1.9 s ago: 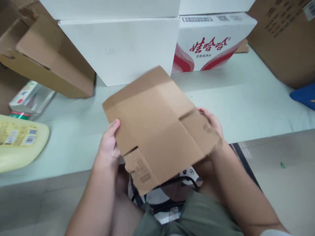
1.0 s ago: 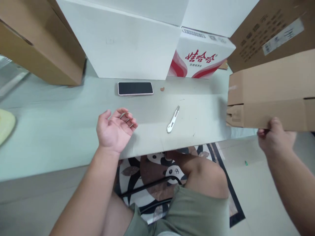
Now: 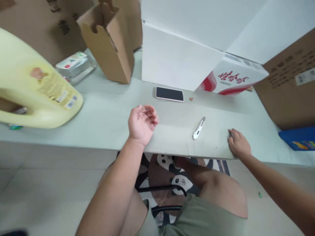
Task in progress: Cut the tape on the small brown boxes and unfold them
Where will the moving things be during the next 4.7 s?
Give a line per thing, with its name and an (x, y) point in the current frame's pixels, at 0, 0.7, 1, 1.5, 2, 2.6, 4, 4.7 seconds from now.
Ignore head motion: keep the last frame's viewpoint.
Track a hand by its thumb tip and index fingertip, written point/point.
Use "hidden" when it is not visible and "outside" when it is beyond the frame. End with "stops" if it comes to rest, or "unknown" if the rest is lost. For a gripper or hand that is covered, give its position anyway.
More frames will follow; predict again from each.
small brown cardboard box: (109, 45) (110, 49) (128, 61) (179, 129) (178, 126) (182, 131) (185, 121) (185, 124)
left hand: (141, 101)/(150, 110) (122, 99)/(130, 105) (91, 107)/(98, 112) (143, 98)/(151, 103) (182, 119)/(174, 127) (176, 119)/(178, 113) (175, 133)/(172, 133) (177, 138)/(190, 127)
right hand: (229, 137)/(225, 132) (103, 42)/(107, 52) (140, 72)/(135, 79) (212, 139)/(207, 133) (222, 139)/(233, 130) (230, 138)/(222, 137) (220, 150)/(211, 131) (203, 130)/(202, 124)

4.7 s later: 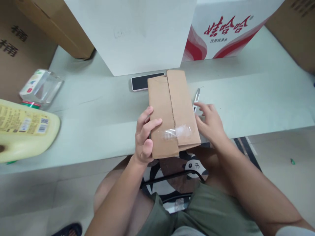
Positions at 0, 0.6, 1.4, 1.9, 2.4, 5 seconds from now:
small brown cardboard box: (172, 113) (176, 111) (194, 97) (195, 98) (196, 99) (176, 93)
white utility knife: (196, 100) (201, 118) (211, 125) (224, 136) (218, 131) hidden
left hand: (147, 141)/(161, 123) (153, 138)/(166, 120) (178, 128)/(182, 108) (178, 126)/(188, 108) (180, 127)/(188, 109) (149, 112)/(145, 101)
right hand: (193, 115)/(192, 107) (195, 119)/(191, 115) unknown

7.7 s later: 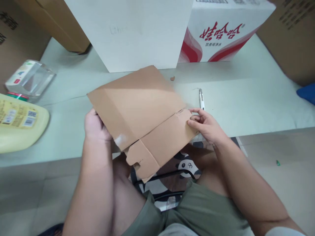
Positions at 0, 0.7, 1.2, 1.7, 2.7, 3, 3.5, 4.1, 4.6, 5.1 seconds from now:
small brown cardboard box: (145, 118) (169, 94) (314, 63) (252, 43) stops
small brown cardboard box: (59, 26) (59, 26) (59, 26) (59, 26) (59, 26) (59, 26) (42, 13) (67, 45) (159, 118) (167, 114)
left hand: (95, 99)/(105, 98) (99, 97)/(114, 99) (107, 98)/(116, 104) (110, 98)/(120, 102) (70, 110)/(79, 113) (63, 109)/(75, 112) (80, 109)/(101, 114) (35, 123)/(20, 123) (90, 105)/(104, 91) (136, 106)/(130, 82)
right hand: (186, 120)/(188, 112) (204, 114)/(201, 117) (299, 87)/outside (227, 98)/(228, 93) (201, 95)/(204, 103) (119, 92)/(134, 98) (20, 9)/outside (88, 73)/(88, 71) (201, 115)/(190, 100) (216, 118)/(208, 103)

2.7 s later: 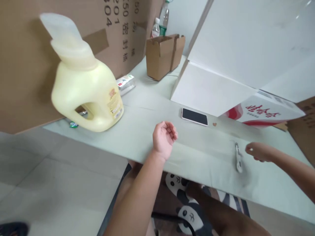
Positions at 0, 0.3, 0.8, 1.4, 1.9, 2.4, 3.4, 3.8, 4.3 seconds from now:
small brown cardboard box: (165, 56) (165, 56) (160, 58) (181, 85) (224, 154) (237, 155) (216, 154) (223, 154) (226, 153)
left hand: (165, 121)/(171, 126) (162, 119)/(169, 124) (172, 123)/(179, 131) (142, 120)/(136, 116) (203, 131)/(196, 120) (221, 142)/(213, 121) unknown
right hand: (243, 147)/(245, 155) (185, 118)/(189, 125) (153, 53)/(159, 47) (205, 111)/(198, 107) (272, 172)/(266, 156) (280, 179)/(271, 163) (261, 169)/(260, 153) (257, 168)/(253, 152) (259, 168)/(253, 150)

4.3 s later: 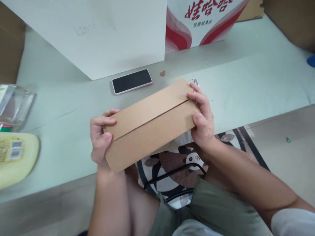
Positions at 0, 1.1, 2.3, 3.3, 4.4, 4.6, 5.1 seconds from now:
small brown cardboard box: hidden hidden hidden (212, 140) (187, 114) (176, 112) (171, 110)
left hand: (111, 134)/(112, 126) (115, 134)/(112, 128) (158, 156)/(146, 107) (144, 152)/(131, 104) unknown
right hand: (194, 118)/(185, 95) (195, 118)/(181, 104) (189, 123)/(176, 110) (203, 110)/(190, 95) (211, 121)/(184, 110) (200, 125)/(179, 113) (200, 126)/(180, 117)

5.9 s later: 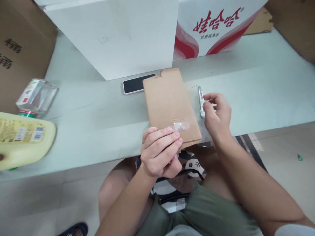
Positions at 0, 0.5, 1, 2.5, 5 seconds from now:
small brown cardboard box: (171, 108) (171, 110) (171, 107) (170, 108) (159, 104)
white utility knife: (201, 102) (201, 102) (203, 96) (216, 161) (201, 101)
left hand: (171, 152)/(186, 142) (173, 152)/(187, 143) (173, 151)/(186, 142) (173, 151)/(185, 143) (164, 142)/(160, 138)
right hand: (203, 103)/(199, 100) (193, 110)/(202, 96) (198, 111)/(197, 98) (204, 163)/(197, 157) (194, 106)/(195, 103)

